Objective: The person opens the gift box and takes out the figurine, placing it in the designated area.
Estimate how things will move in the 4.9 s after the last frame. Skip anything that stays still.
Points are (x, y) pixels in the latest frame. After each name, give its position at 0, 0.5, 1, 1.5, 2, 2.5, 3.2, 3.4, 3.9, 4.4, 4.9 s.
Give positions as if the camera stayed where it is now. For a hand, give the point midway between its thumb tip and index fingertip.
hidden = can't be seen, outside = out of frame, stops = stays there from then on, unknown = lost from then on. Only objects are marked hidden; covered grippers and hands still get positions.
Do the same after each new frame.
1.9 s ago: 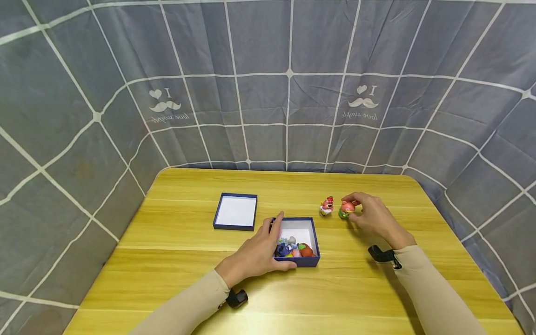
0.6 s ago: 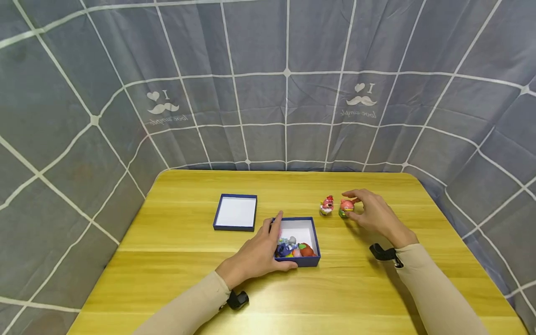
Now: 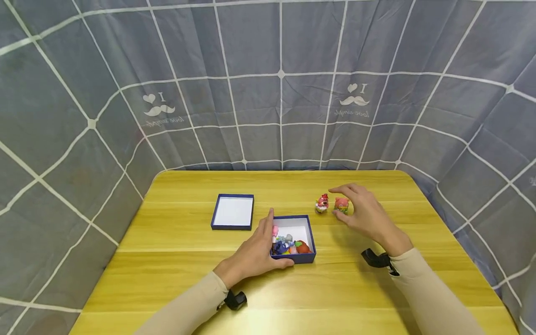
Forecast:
red-brown fox figurine in green shirt: (302, 247) (302, 247) (302, 247) (302, 247) (301, 248) (298, 239) (298, 240) (299, 239) (294, 230) (295, 227) (300, 222)
right hand: (329, 202) (304, 227) (301, 244) (297, 249) (294, 250) (293, 244) (293, 249) (292, 249) (287, 237) (288, 233) (295, 224)

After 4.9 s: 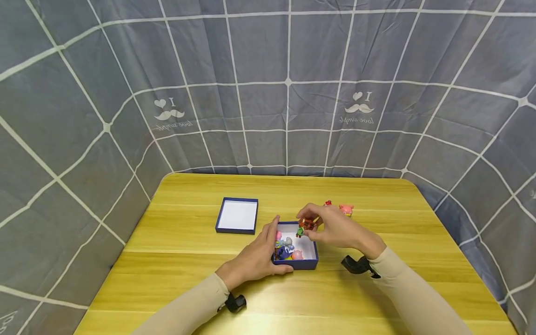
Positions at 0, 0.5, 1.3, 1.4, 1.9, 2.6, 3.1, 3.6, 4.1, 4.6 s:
red-brown fox figurine in green shirt: (305, 226) (312, 225) (332, 224) (334, 224) (343, 223) (354, 221) (361, 218) (364, 215) stops
right hand: (300, 228) (308, 225) (328, 221) (330, 221) (339, 221) (350, 219) (357, 216) (362, 214) stops

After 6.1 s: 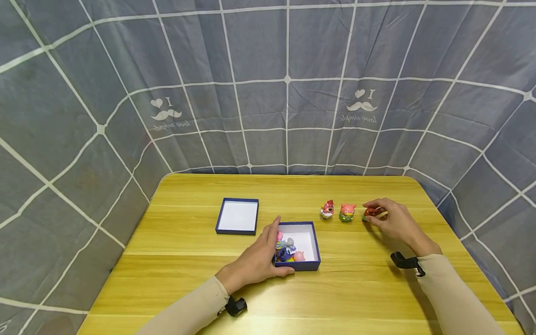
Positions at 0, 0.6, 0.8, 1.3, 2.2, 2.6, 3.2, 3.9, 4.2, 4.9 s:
right hand: (363, 212) (363, 211) (363, 210) (361, 210) (313, 230) (295, 242) (281, 250) (279, 257) (281, 256) (281, 249)

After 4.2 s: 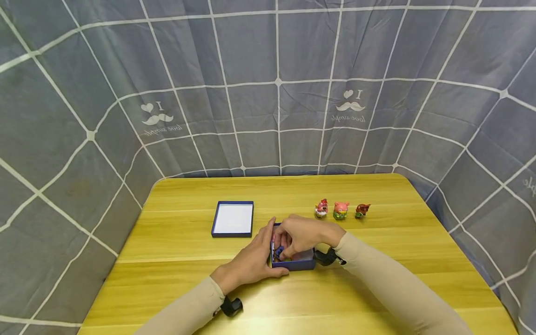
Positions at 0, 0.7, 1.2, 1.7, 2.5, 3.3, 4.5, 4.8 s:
blue and yellow figurine: (280, 251) (282, 247) (284, 245) (286, 240) (288, 235) (292, 232) (313, 232) (320, 231)
right hand: (278, 255) (278, 249) (280, 246) (282, 241) (282, 234) (284, 233) (310, 233) (316, 235)

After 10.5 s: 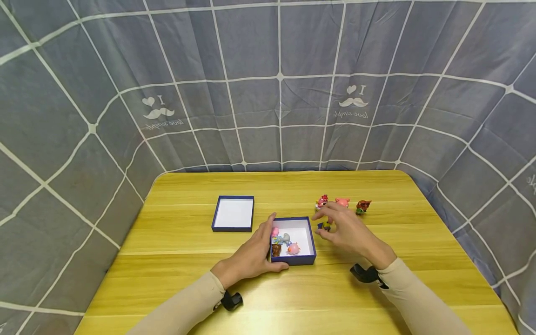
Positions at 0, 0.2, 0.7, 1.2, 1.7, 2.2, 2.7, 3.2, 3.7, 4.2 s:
right hand: (313, 227) (310, 227) (303, 229) (297, 233) (292, 237) (286, 243) (285, 249) (288, 253) stops

